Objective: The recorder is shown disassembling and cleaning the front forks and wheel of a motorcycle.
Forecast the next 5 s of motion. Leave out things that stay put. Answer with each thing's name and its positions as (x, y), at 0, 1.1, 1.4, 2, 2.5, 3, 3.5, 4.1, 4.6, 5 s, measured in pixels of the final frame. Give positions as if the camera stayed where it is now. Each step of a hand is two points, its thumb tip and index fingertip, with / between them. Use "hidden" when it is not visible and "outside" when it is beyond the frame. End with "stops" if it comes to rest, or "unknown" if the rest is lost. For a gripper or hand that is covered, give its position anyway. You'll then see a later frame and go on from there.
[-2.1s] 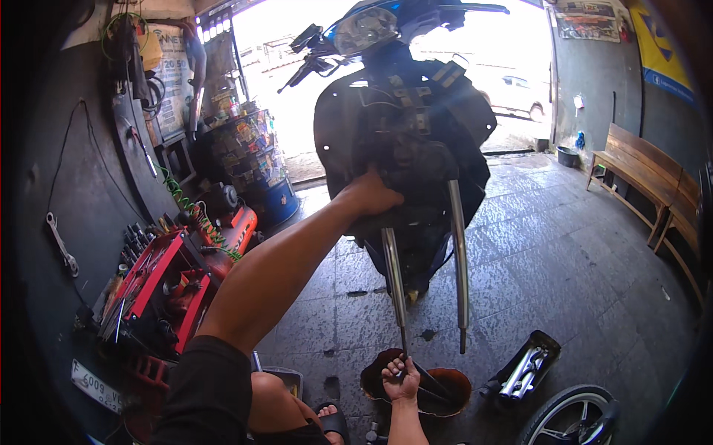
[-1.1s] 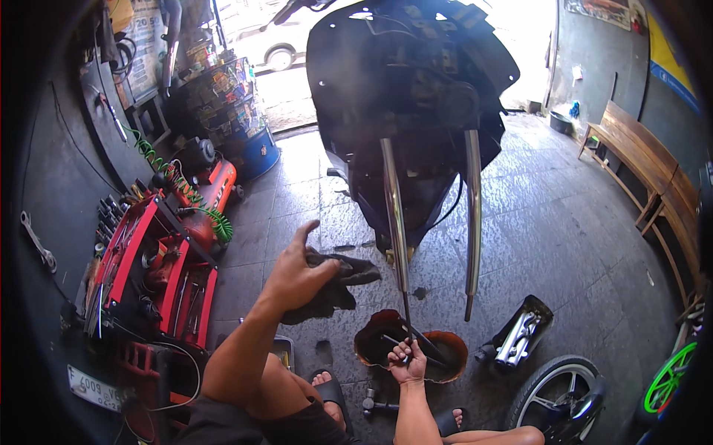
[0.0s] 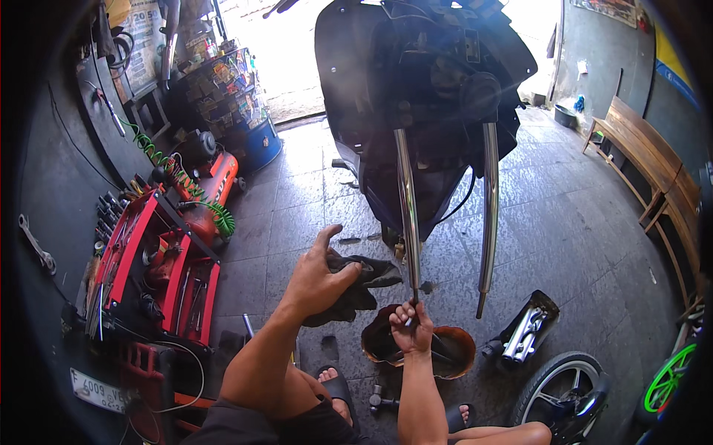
metal T-handle wrench: (414, 306) (418, 305) (408, 305) (406, 300) (404, 297) (405, 295) (403, 297) (402, 298) (410, 301) (401, 294)
dark cleaning rag: (356, 287) (409, 183) (400, 152) (386, 147) (382, 145) (385, 140) (373, 142) (373, 146) (380, 155) (371, 148)
left hand: (357, 267)/(336, 229) (423, 154)/(392, 104) (423, 150)/(396, 128) (410, 134)/(393, 118) (408, 129)/(392, 118) (409, 126)/(390, 115) (399, 124)/(389, 106) (402, 130)/(389, 101) (399, 126)/(383, 99) (401, 122)/(373, 96)
right hand: (424, 303)/(413, 302) (424, 307)/(417, 306) (417, 306)/(409, 307) (414, 305)/(407, 306) (411, 297)/(404, 295) stops

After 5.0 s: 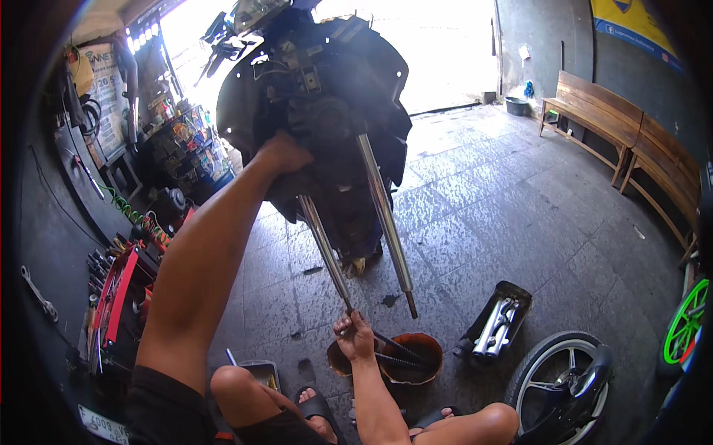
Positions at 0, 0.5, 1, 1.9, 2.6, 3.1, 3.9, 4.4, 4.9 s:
metal T-handle wrench: (349, 309) (364, 322) (392, 347) (461, 363) (452, 351) (420, 355) (338, 359) (325, 380) (322, 379)
dark cleaning rag: (292, 184) (302, 190) (309, 274) (323, 338) (330, 341) (394, 386) (374, 373) (329, 342) (306, 320)
left hand: (310, 156)/(288, 138) (312, 159)/(285, 136) (290, 238)/(281, 226) (294, 317)/(314, 314) (308, 322)/(326, 319) (378, 371)/(381, 367) (359, 379)/(367, 381) (301, 334)/(318, 333) (286, 318)/(300, 316)
right hand: (358, 311)/(350, 311) (375, 335)/(368, 336) (414, 376)/(409, 377) (478, 383)/(470, 389) (475, 376)/(469, 383) (442, 391)/(437, 394) (364, 392)/(364, 389) (334, 394)/(340, 384) (359, 419)/(365, 410)

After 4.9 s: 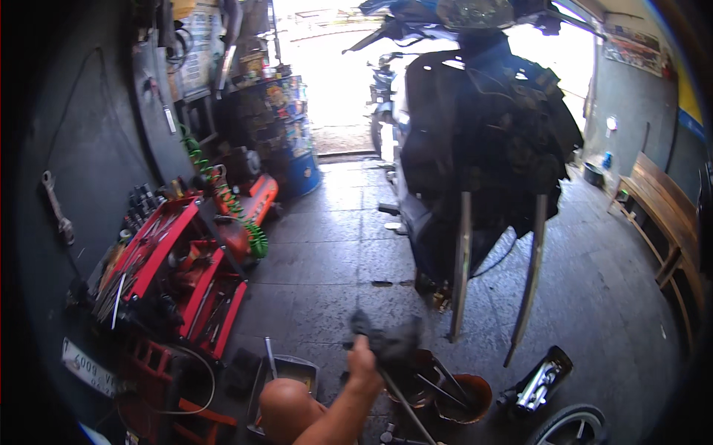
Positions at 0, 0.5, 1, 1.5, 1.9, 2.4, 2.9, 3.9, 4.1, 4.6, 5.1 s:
metal T-handle wrench: (405, 406) (431, 385) (427, 377) (405, 383) (403, 379) (408, 385) (431, 375) (428, 362) (435, 368) (439, 379) (438, 379)
dark cleaning rag: (389, 339) (402, 339) (426, 391) (413, 390) (418, 379) (428, 383) (447, 405) (442, 384) (443, 384) (434, 392) (432, 387)
motorcycle handlebar and front fork assembly: (507, 139) (507, 139) (507, 139) (507, 139) (507, 139) (504, 146) (515, 132) (494, 175) stops
left hand: (367, 332)/(383, 335) (368, 335)/(405, 322) (407, 369)/(419, 370) (393, 366)/(410, 373) (405, 364)/(407, 362) (410, 370)/(405, 367) (436, 384)/(438, 390) (433, 373)/(436, 367) (440, 375)/(443, 377) (431, 380)/(439, 391) (424, 377)/(437, 375)
right hand: outside/(441, 441) (461, 434)/(455, 432) (444, 413)/(446, 401) (418, 421)/(422, 410) (466, 404)/(470, 401) (509, 355)/(512, 355) (515, 341)/(517, 343) (472, 398)/(473, 396) (448, 413)/(450, 411) (438, 424)/(443, 420) (437, 422)/(446, 421)

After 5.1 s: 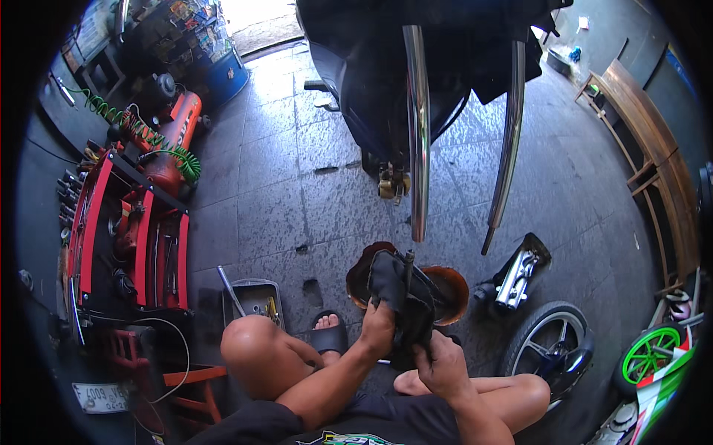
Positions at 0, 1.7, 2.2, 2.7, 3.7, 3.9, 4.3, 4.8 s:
metal T-handle wrench: (405, 291) (395, 282) (423, 350) (423, 317) (402, 330) (416, 334) (434, 357) (439, 285)
dark cleaning rag: (401, 300) (435, 322) (391, 290) (432, 319) (368, 255) (401, 271) (403, 285) (446, 332)
left hand: (389, 290)/(404, 284) (428, 329)/(429, 320) (353, 259)/(376, 261) (394, 300)/(405, 292) (344, 267)/(351, 254) (353, 272)/(371, 249) (388, 300)/(388, 290) (433, 351)/(431, 328)
right hand: (414, 346)/(423, 344) (430, 349)/(423, 356) (466, 400)/(454, 418) (459, 380)/(446, 406) (440, 380)/(434, 403) (428, 380)/(431, 403) (452, 395)/(433, 392) (470, 341)/(451, 325)

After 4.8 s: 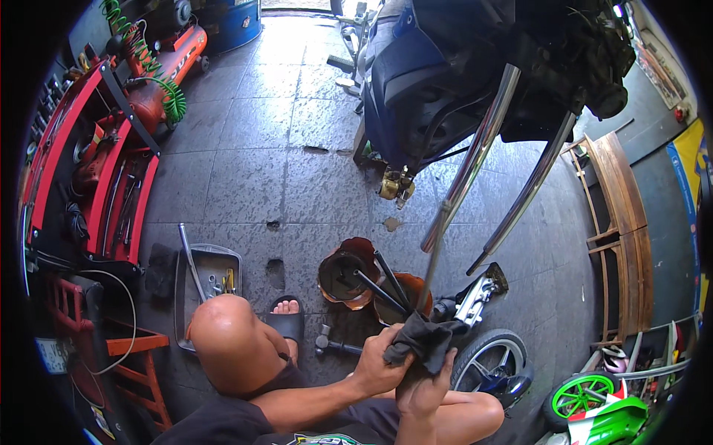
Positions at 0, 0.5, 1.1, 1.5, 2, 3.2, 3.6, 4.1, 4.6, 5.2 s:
metal T-handle wrench: (427, 291) (443, 324) (455, 302) (464, 284) (476, 258) (600, 170) (600, 148) (577, 155) (556, 161) (583, 145)
dark cleaning rag: (424, 337) (419, 349) (415, 394) (413, 404) hidden (173, 279) stops
left hand: (414, 354)/(414, 332) (405, 366)/(407, 348) (400, 409)/(415, 369) (390, 393)/(420, 332) (205, 276)/(186, 248) (428, 34)/(422, 48) (512, 162)/(504, 168) (622, 23)/(572, 5) unknown
right hand: (448, 349)/(431, 331) (487, 323)/(513, 311) (486, 395)/(499, 397) (479, 389)/(486, 396) (487, 321)/(474, 344) (672, 261)/(640, 254) (667, 225)/(635, 213) (649, 292)/(625, 273) (612, 244)/(596, 241) (631, 225)/(607, 222)

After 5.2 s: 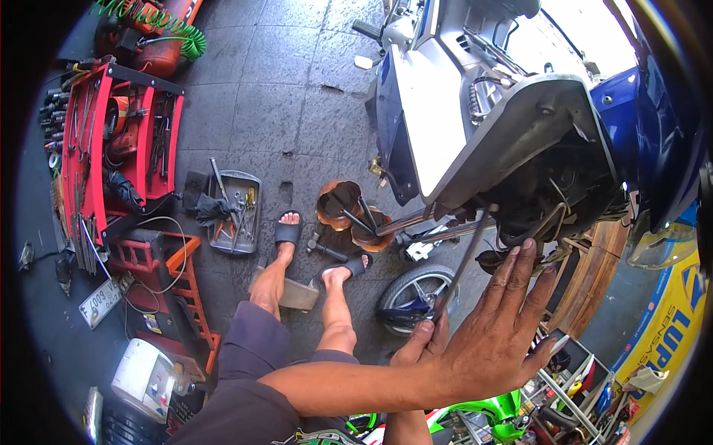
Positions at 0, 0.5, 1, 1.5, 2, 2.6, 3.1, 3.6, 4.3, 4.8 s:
metal T-handle wrench: (465, 263) (467, 272) (447, 285) (425, 290) (441, 246) (429, 288) (432, 347) (418, 352) (425, 346) (421, 346)
motorcycle handlebar and front fork assembly: (551, 206) (551, 206) (551, 206) (551, 206) (551, 206) (551, 206) (563, 203) (509, 179) (569, 207) (581, 233)
left hand: (550, 337)/(546, 263) (545, 342)/(544, 267) (421, 300)/(416, 281) (433, 314)/(422, 304) (451, 261)/(442, 261) (435, 296)/(426, 287) unknown
right hand: (424, 323)/(437, 306) (416, 307)/(426, 295) (411, 341)/(418, 324) (392, 337)/(394, 325) (410, 308)/(412, 297) (404, 320)/(406, 314) (414, 365)/(409, 368) (406, 375)/(402, 378) (413, 370)/(407, 371) (408, 369)/(400, 373)

